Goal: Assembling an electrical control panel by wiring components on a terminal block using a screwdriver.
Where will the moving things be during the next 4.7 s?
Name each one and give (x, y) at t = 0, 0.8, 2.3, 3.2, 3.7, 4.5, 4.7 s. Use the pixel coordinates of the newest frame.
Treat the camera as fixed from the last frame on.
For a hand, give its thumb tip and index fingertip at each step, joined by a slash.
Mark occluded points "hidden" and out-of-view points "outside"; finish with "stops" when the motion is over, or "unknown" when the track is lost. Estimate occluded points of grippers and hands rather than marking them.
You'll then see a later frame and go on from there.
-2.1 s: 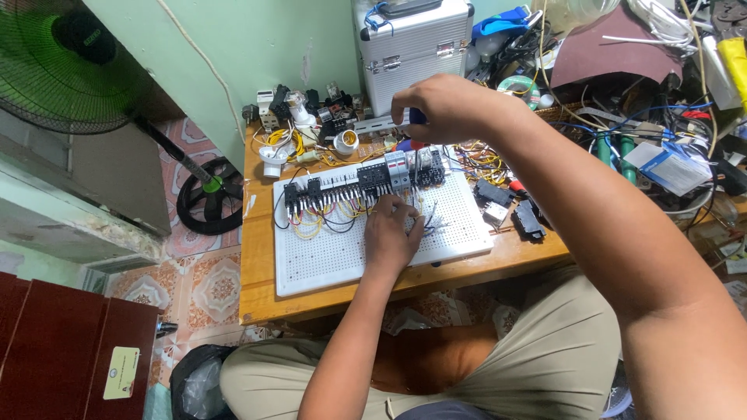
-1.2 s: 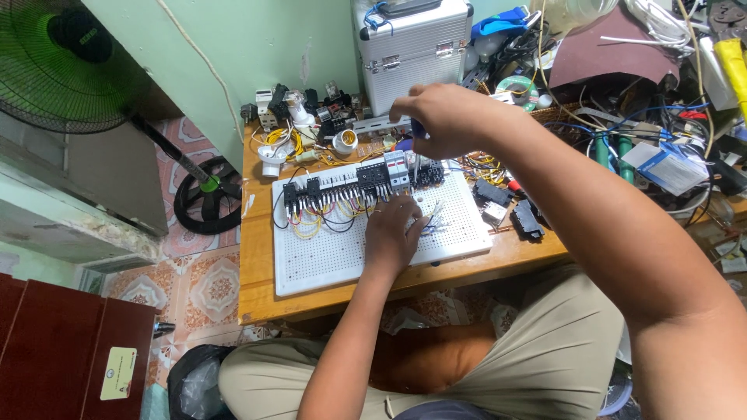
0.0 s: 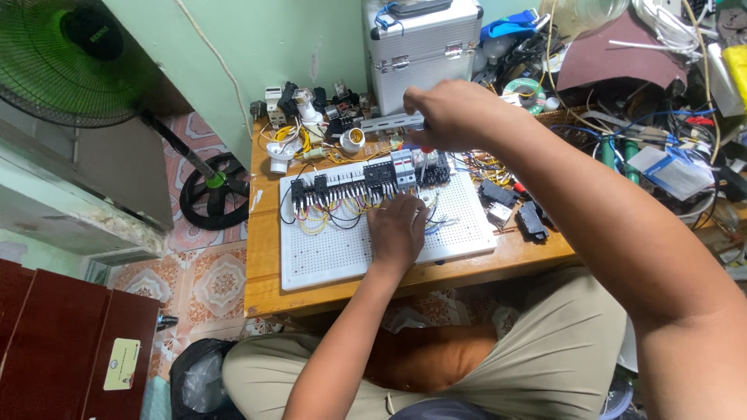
blue and orange screwdriver: (427, 147) (430, 143) (417, 138) (401, 138) (403, 133) (407, 130) (409, 133)
left hand: (423, 209)/(422, 208) (423, 206)/(419, 200) (417, 203)/(409, 197) (397, 119)/(415, 92) (414, 98)/(419, 89) (406, 109)/(400, 82) (400, 112)/(407, 95)
right hand: (415, 138)/(412, 110) (425, 136)/(415, 110) (404, 122)/(410, 111) (415, 196)/(421, 201) (414, 206)/(424, 212) (511, 141)/(527, 124) (483, 121)/(482, 97)

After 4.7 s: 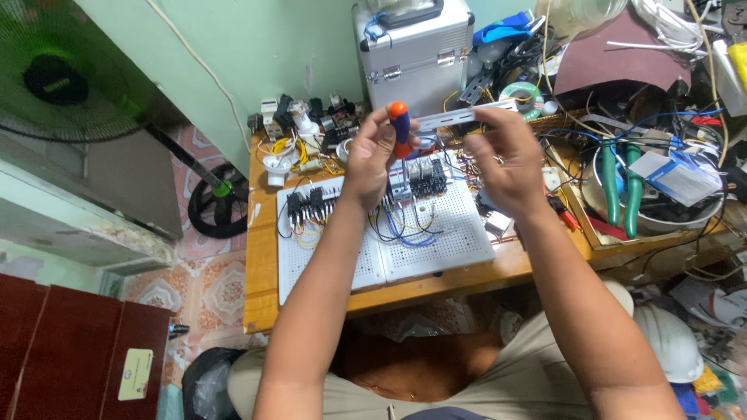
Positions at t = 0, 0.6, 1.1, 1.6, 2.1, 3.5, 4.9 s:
left hand: (390, 127)/(398, 108) (422, 144)/(416, 133) (414, 151)/(415, 142) (411, 152)/(404, 140) (423, 148)/(420, 140) (411, 155)/(397, 133) (411, 152)/(406, 141)
right hand: (475, 133)/(474, 109) (390, 128)/(409, 113) (385, 133)/(418, 117) (376, 141)/(400, 122) (390, 128)/(415, 115) (411, 164)/(414, 130) (498, 155)/(505, 147)

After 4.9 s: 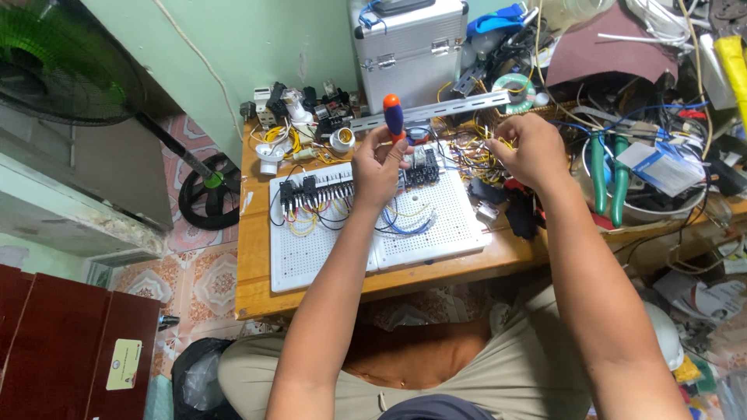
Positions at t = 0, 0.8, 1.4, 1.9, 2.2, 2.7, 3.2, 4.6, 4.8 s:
blue and orange screwdriver: (398, 136) (407, 133) (400, 132) (405, 133) (405, 137) (405, 133) (397, 131) (369, 143) (373, 143)
left hand: (406, 139)/(400, 128) (418, 138)/(405, 129) (411, 137)/(404, 130) (416, 138)/(406, 121) (416, 144)/(410, 133) (383, 160)/(374, 143) (404, 210)/(391, 220) (392, 217)/(392, 222) (398, 224)/(395, 227)
right hand: (491, 145)/(499, 137) (385, 112)/(402, 102) (398, 116)/(390, 97) (395, 118)/(389, 101) (394, 122)/(402, 103) (398, 115)/(401, 105) (392, 110)/(392, 87) (353, 132)/(350, 125) (362, 137)/(351, 129)

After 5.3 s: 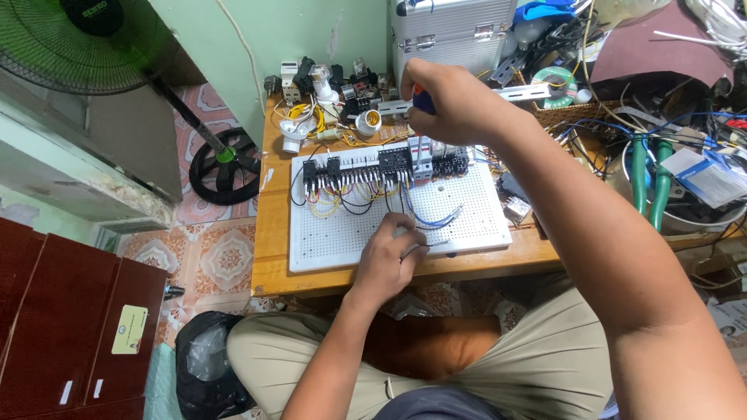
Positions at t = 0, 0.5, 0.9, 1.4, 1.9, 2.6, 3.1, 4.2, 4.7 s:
short black wire: (420, 241) (425, 235) (421, 225) (421, 225) (421, 225) (417, 225) stops
left hand: (425, 249)/(423, 244) (439, 242)/(438, 218) (420, 207)/(411, 199) (431, 131)/(422, 132) (435, 138)/(427, 129) (408, 193)/(408, 182) (412, 190)/(408, 186) (413, 186)/(408, 189) (414, 183)/(406, 190)
right hand: (416, 117)/(410, 97) (399, 109)/(433, 88) (403, 122)/(417, 96) (397, 119)/(421, 91) (400, 107)/(419, 88) (418, 116)/(415, 94) (415, 108)/(415, 87) (410, 113)/(404, 82) (391, 117)/(401, 101)

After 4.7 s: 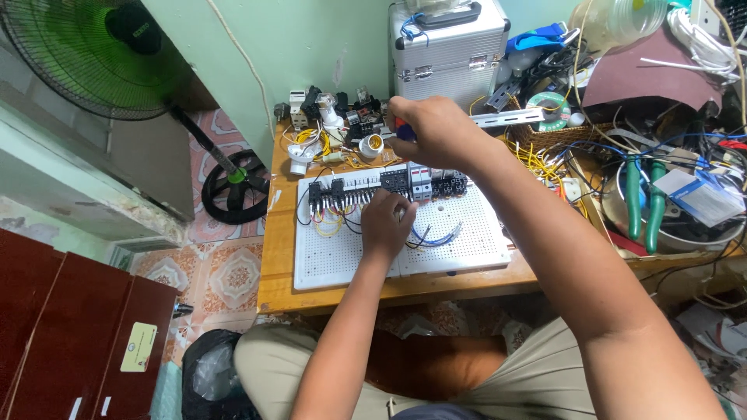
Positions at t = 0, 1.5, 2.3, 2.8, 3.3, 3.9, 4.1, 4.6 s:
left hand: (414, 203)/(406, 210) (415, 212)/(408, 213) (415, 213)/(409, 212) (398, 216)/(404, 199) (396, 214)/(393, 203) (405, 215)/(401, 215) (400, 214)/(404, 218) (398, 217)/(403, 218)
right hand: (389, 142)/(398, 127) (415, 152)/(398, 126) (385, 149)/(411, 116) (403, 143)/(391, 116) (405, 136)/(399, 123) (402, 138)/(400, 126) (400, 142)/(392, 120) (395, 136)/(392, 127)

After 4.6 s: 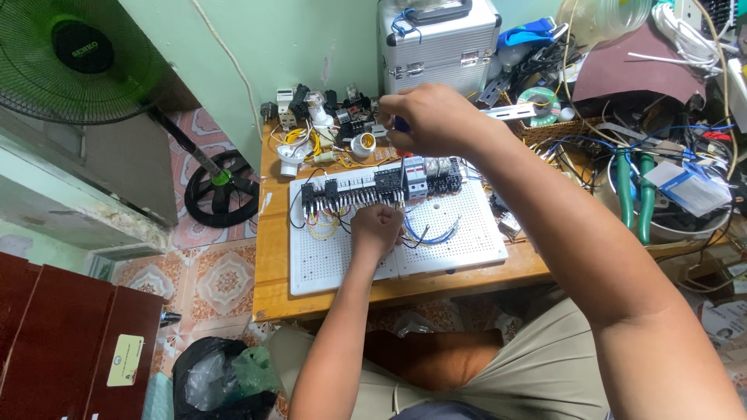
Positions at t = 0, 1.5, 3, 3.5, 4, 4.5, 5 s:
left hand: (396, 217)/(400, 217) (521, 204)/(510, 204) (407, 219)/(406, 212) stops
right hand: (393, 135)/(390, 125) (407, 146)/(388, 122) (394, 134)/(381, 108) (393, 129)/(387, 103) (386, 137)/(383, 107) (391, 138)/(388, 108) (380, 139)/(390, 129)

